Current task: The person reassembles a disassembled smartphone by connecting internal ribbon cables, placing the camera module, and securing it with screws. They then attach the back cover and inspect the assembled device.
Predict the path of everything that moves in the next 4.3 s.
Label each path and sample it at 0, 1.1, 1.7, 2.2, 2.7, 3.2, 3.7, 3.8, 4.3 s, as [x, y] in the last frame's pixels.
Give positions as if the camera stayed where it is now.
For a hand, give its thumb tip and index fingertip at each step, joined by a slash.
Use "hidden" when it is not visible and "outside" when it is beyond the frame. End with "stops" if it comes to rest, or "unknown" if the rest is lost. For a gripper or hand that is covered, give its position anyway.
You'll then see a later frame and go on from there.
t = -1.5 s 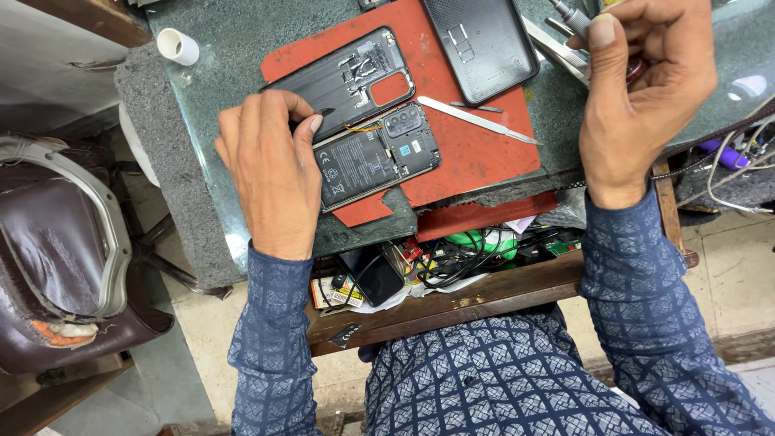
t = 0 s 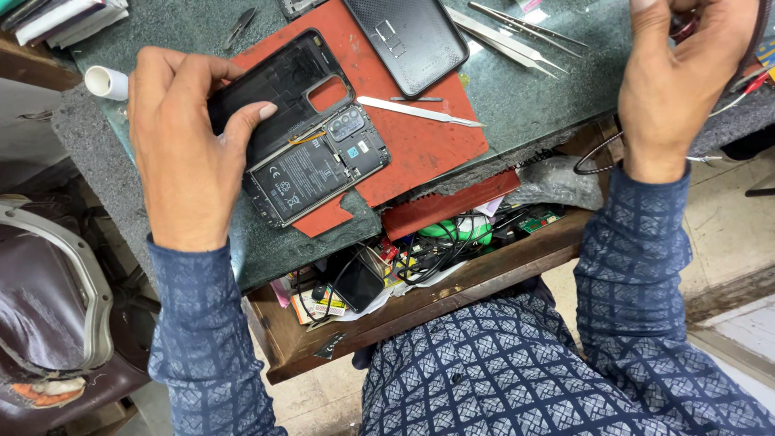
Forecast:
black smartphone: [317, 165] [316, 171] [316, 165] [316, 165] [324, 145] [327, 129] [330, 160] [337, 158] [328, 153]
dark phone back cover: [279, 97] [309, 169] [307, 164] [307, 165] [314, 145] [309, 126] [316, 168] [323, 167] [313, 164]
silver screwdriver with red cap: [678, 19] [550, 36] stops
left hand: [265, 113]/[230, 87] [328, 211]/[285, 143] [331, 215]/[285, 137] [325, 206]/[285, 148] [298, 174]/[286, 143] [289, 153]/[249, 135] [318, 181]/[308, 160] [321, 180]/[311, 161] [302, 184]/[291, 164]
right hand: [642, 17]/[665, 5] [398, 130]/[384, 96] [375, 153]/[360, 132] [371, 198]/[352, 142] [375, 145]/[366, 87] [356, 124]/[340, 111] [374, 142]/[340, 145] [379, 143]/[341, 145] [374, 140]/[351, 138]

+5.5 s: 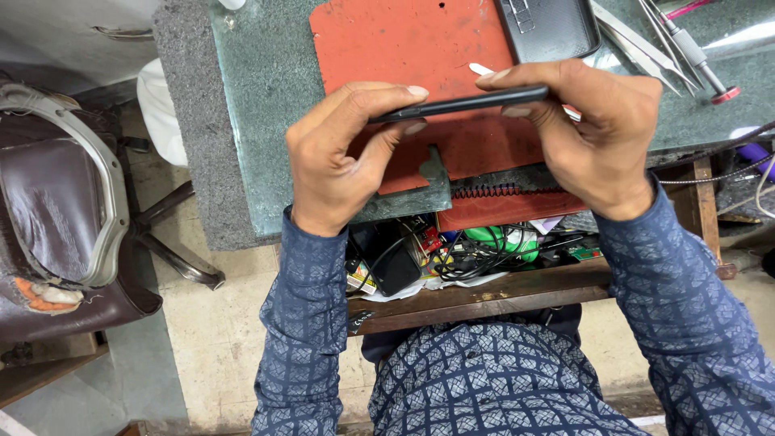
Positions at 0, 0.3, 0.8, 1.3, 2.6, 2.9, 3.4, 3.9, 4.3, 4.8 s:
black smartphone: [454, 105] [470, 125] [453, 111] [449, 116] [464, 111] [466, 111] [484, 113] [497, 119] [498, 112] [486, 128]
dark phone back cover: [454, 103] [470, 120] [453, 108] [449, 113] [464, 107] [466, 108] [484, 110] [492, 109] [498, 108] [471, 117]
left hand: [410, 118]/[412, 93] [412, 125]/[413, 103] [423, 128]/[409, 104] [419, 125]/[413, 116] [415, 128]/[396, 114] [416, 130]/[396, 122] [463, 128]/[466, 98] [475, 129]/[482, 124] [471, 128]/[473, 101] [468, 149]/[476, 121]
right hand: [528, 88]/[502, 71] [510, 112]/[495, 78] [530, 103]/[496, 90] [502, 109]/[477, 99] [504, 108]/[517, 87] [511, 108]/[522, 93] [511, 112]/[514, 100] [528, 107]/[513, 112] [511, 118]/[512, 93] [505, 127]/[499, 107]

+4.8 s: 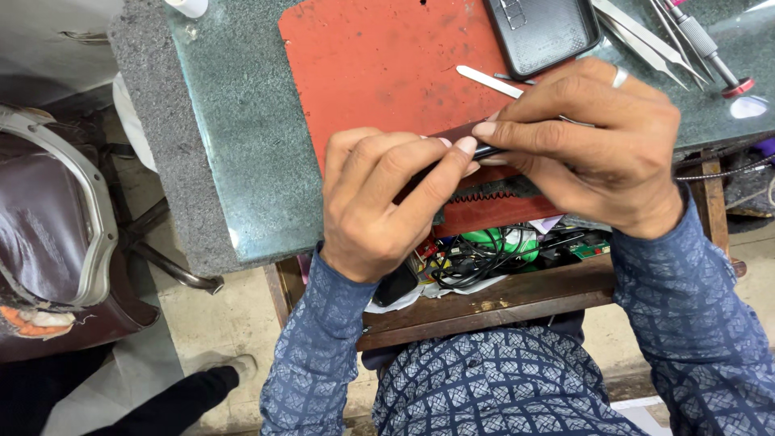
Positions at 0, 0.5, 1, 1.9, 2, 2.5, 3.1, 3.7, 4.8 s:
black smartphone: [476, 148] [447, 130] [425, 132] [364, 100] [392, 88] [426, 72] [433, 72] [458, 85] [532, 90]
dark phone back cover: [458, 136] [443, 124] [425, 125] [364, 95] [395, 85] [429, 69] [439, 63] [465, 71] [535, 88]
left hand: [457, 170]/[464, 142] [433, 164]/[445, 135] [450, 163]/[464, 137] [416, 116]/[271, 31] [440, 114]/[305, 21] [469, 121]/[385, 20] [469, 137]/[405, 35] [501, 132]/[456, 55] [525, 144]/[557, 5]
right hand: [496, 144]/[489, 125] [490, 146]/[498, 118] [493, 141]/[489, 132] [452, 144]/[444, 121] [467, 141]/[459, 119] [484, 140]/[490, 112] [475, 121]/[486, 92] [502, 116]/[507, 75] [596, 139]/[566, 100]

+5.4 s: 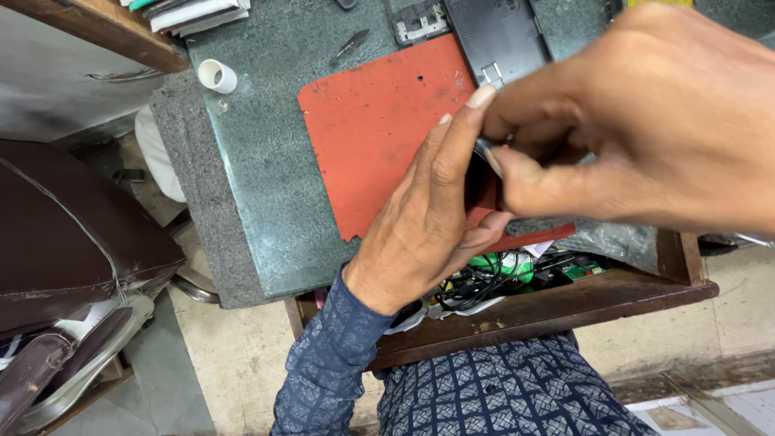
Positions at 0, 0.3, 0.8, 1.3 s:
black smartphone: [482, 167] [423, 176] [375, 142] [378, 151]
dark phone back cover: [487, 153] [426, 169] [375, 138] [378, 143]
left hand: [506, 215]/[465, 118] [479, 199]/[347, 99] [407, 150]/[277, 97] [409, 170]/[291, 105]
right hand: [503, 169]/[499, 132] [494, 130]/[473, 110] [484, 185]/[460, 150] [467, 175]/[460, 149]

